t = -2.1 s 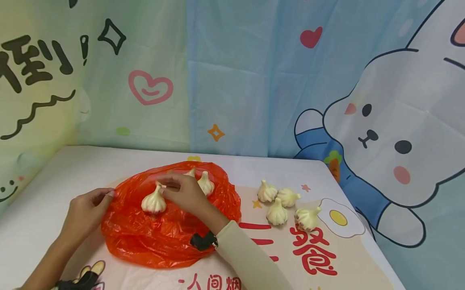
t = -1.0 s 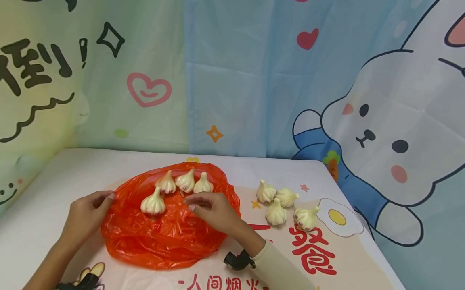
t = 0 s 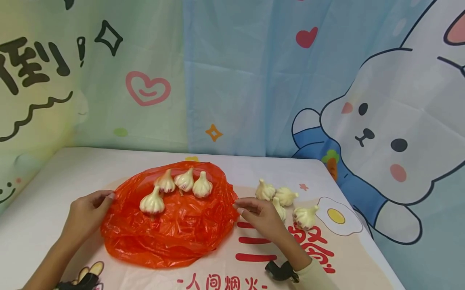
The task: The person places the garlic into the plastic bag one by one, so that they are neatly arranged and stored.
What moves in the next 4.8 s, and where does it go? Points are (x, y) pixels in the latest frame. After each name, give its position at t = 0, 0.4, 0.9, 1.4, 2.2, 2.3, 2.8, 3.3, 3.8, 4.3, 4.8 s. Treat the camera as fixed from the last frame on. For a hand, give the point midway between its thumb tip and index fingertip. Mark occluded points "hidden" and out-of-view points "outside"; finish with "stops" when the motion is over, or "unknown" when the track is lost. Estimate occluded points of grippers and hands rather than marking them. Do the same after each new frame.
white garlic bulb: (279, 210) (279, 210) (279, 210) (279, 210) (273, 214) (274, 214) (270, 210) (263, 203) (256, 199) (243, 188) (226, 179)
right hand: (242, 205) (260, 199) (280, 191) (285, 191) (279, 197) (279, 197) (277, 193) (273, 186) (265, 182) (253, 172) (238, 163)

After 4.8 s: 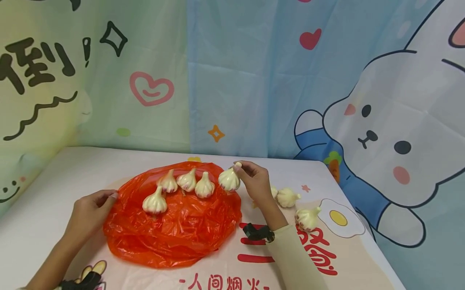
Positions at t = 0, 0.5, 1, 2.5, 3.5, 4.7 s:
white garlic bulb: (229, 180) (208, 182) (187, 185) (175, 205) stops
right hand: (240, 164) (220, 167) (199, 171) (183, 191) (188, 182) (214, 184)

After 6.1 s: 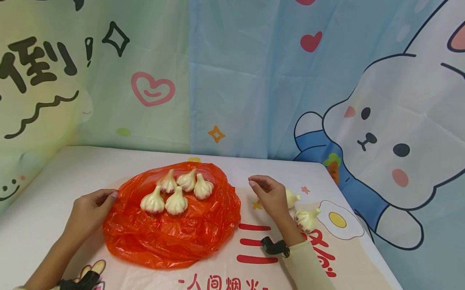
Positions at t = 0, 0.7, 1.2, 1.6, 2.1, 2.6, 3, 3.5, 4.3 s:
white garlic bulb: (266, 194) (266, 194) (263, 194) (261, 195) (255, 195) (251, 191) (247, 187) (241, 183) (216, 180)
right hand: (255, 179) (270, 177) (268, 180) (267, 180) (263, 179) (260, 175) (257, 172) (253, 167) (229, 164)

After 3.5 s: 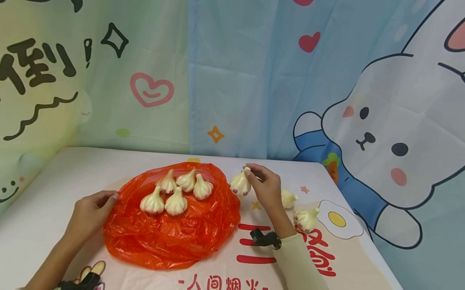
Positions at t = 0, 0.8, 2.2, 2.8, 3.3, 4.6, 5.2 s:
white garlic bulb: (240, 183) (215, 181) (196, 199) stops
right hand: (252, 167) (228, 164) (207, 181) (208, 180) (212, 178) (256, 186) (286, 194)

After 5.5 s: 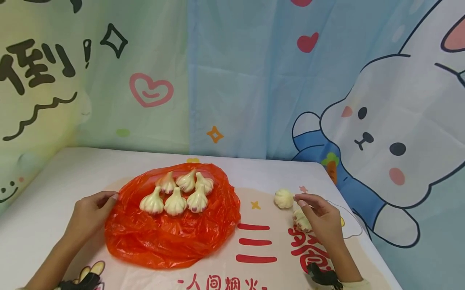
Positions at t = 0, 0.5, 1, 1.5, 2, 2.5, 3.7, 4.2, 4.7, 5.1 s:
white garlic bulb: (302, 218) (302, 218) (302, 218) (302, 220) (304, 220) (300, 218) (251, 206) (233, 203) (218, 202) (207, 201)
right hand: (304, 197) (333, 201) (328, 203) (317, 209) (316, 209) (314, 207) (264, 191) (247, 188) (232, 186) (220, 184)

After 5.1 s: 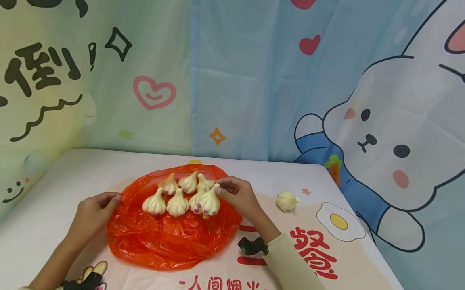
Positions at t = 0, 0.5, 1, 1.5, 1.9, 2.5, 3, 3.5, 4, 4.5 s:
white garlic bulb: (209, 202) (194, 205) (182, 209) (170, 215) (162, 224) stops
right hand: (222, 186) (207, 188) (193, 193) (180, 200) (172, 210) (169, 215) (176, 206) (192, 197) (208, 201) (223, 202)

